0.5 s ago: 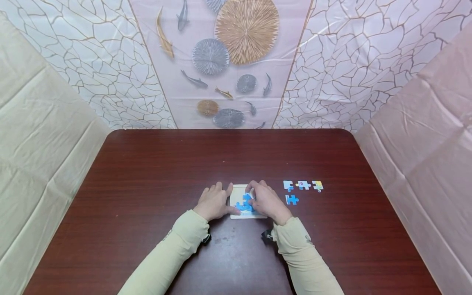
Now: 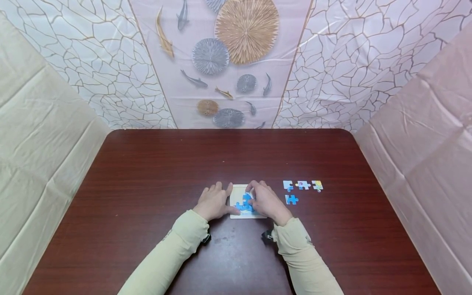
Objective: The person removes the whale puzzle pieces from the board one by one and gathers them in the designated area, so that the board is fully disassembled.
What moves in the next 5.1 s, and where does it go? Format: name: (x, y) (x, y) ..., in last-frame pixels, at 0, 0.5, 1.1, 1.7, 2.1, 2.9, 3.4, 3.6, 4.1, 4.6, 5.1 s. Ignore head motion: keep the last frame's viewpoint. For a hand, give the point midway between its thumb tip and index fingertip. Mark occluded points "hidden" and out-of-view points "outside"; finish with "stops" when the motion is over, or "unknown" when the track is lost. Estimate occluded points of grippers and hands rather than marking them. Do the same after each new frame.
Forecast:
blue center puzzle piece: (247, 200) (250, 200) (255, 197) (293, 192) (307, 194) (309, 197) (309, 197) (310, 198) (309, 200) stops
right hand: (253, 196) (255, 196) (262, 194) (299, 189) (314, 193) (316, 195) (316, 194) (316, 193) (314, 193) (310, 191) (309, 192)

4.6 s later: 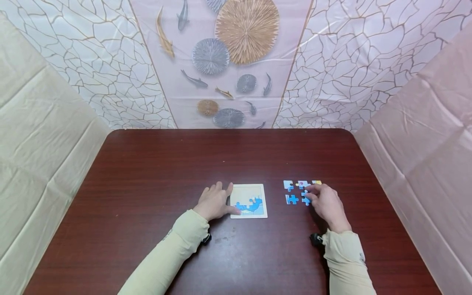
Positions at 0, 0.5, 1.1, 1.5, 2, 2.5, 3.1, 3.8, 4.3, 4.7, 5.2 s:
right hand: (310, 191) (310, 192) (311, 192) (311, 192) (309, 196) (310, 194) (307, 182) (307, 181) (271, 187) (258, 192) (257, 197)

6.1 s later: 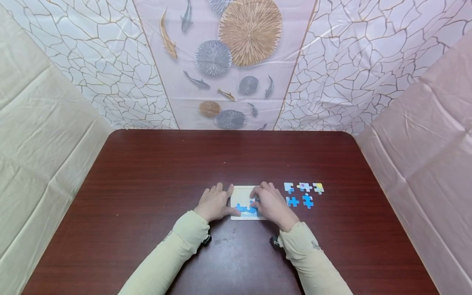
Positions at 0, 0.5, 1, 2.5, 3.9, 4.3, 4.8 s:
blue and white edge puzzle piece: (257, 202) (257, 202) (256, 201) (266, 199) (328, 200) (323, 201) (323, 201)
right hand: (255, 201) (256, 201) (257, 201) (270, 200) (333, 196) (329, 199) (329, 199)

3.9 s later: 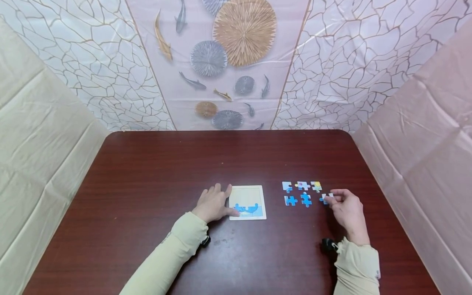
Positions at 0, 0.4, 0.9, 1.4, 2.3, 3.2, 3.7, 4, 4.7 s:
right hand: (331, 194) (326, 197) (327, 198) (327, 198) (327, 198) (325, 199) (316, 192) (279, 192) (241, 206)

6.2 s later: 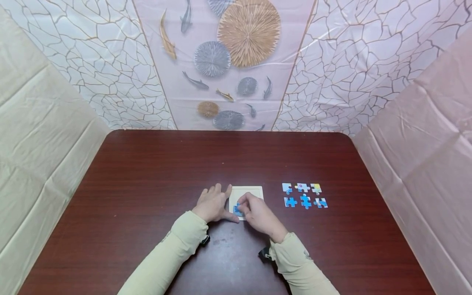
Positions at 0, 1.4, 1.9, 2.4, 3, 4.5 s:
blue and white corner puzzle piece: (238, 211) (291, 210) (292, 214) (293, 217) stops
right hand: (243, 204) (296, 206) (296, 212) (297, 215) stops

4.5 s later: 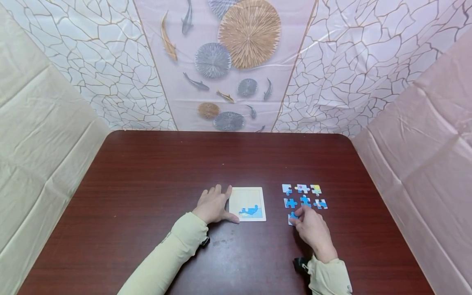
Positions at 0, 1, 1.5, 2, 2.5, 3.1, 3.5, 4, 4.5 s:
right hand: (297, 218) (278, 210) (249, 209) stops

